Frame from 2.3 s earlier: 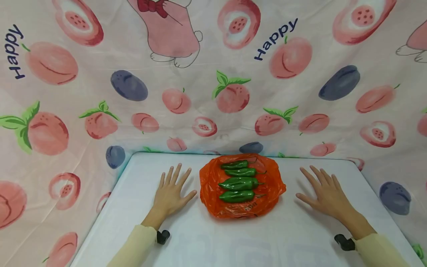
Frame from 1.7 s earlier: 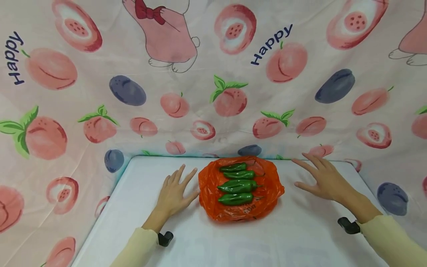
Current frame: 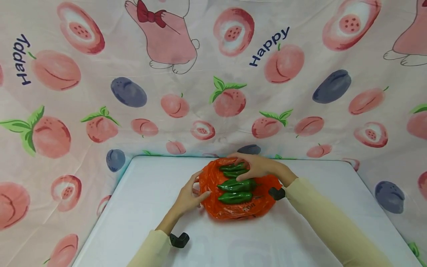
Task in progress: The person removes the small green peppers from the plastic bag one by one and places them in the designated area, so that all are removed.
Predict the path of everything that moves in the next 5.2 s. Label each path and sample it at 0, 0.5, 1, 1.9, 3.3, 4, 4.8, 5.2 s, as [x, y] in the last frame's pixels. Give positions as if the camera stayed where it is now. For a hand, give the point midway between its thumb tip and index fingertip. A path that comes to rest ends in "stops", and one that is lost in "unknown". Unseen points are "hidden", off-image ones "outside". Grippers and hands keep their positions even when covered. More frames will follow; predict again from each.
green pepper: [235, 186] [235, 186] [234, 188] [235, 188] [236, 165] [248, 161] [280, 158] [293, 161]
right hand: [233, 169] [230, 179] [232, 185] [234, 188] [234, 166] [246, 160] [277, 156] [290, 159]

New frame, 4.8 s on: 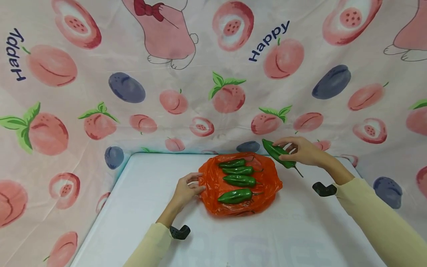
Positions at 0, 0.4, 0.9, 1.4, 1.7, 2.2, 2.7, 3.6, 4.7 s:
green pepper: [279, 154] [292, 157] [299, 163] [302, 170] [301, 172] [300, 174] stops
right hand: [276, 153] [289, 155] [296, 161] [299, 166] [299, 168] [298, 169] [297, 171] [298, 170] [302, 172]

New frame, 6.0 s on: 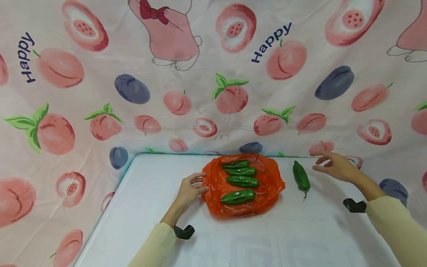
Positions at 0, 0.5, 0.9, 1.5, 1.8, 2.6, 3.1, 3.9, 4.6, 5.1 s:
right hand: [312, 162] [307, 157] [300, 153] [288, 150] [281, 151] [259, 156] [246, 162] [230, 176] [231, 190] [234, 195]

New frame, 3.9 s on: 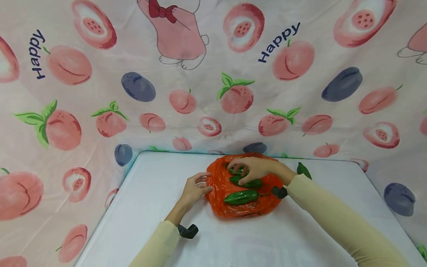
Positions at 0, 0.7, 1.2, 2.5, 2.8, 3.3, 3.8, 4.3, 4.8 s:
green pepper: [242, 197] [242, 197] [241, 198] [241, 199] [240, 197] [241, 189] [240, 181] [238, 171] [239, 166]
right hand: [234, 176] [234, 190] [237, 195] [238, 196] [237, 195] [237, 188] [237, 179] [235, 168] [237, 162]

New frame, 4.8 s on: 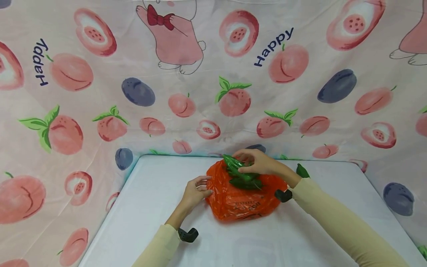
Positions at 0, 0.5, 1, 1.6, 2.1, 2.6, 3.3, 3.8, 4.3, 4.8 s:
green pepper: [238, 168] [246, 160] [260, 155] [273, 155] [283, 156] [294, 158] [307, 165] [315, 171] [318, 175] [317, 178]
right hand: [236, 164] [245, 155] [258, 152] [271, 152] [281, 152] [293, 154] [305, 159] [314, 165] [316, 169] [316, 172]

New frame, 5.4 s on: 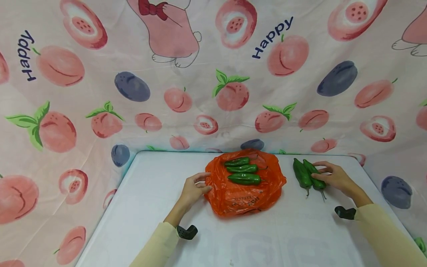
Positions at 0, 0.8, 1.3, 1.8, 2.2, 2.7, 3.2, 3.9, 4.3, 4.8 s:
right hand: [313, 169] [312, 169] [313, 169] [314, 169] [315, 164] [309, 156] [306, 151] [291, 147] [278, 146] [264, 148]

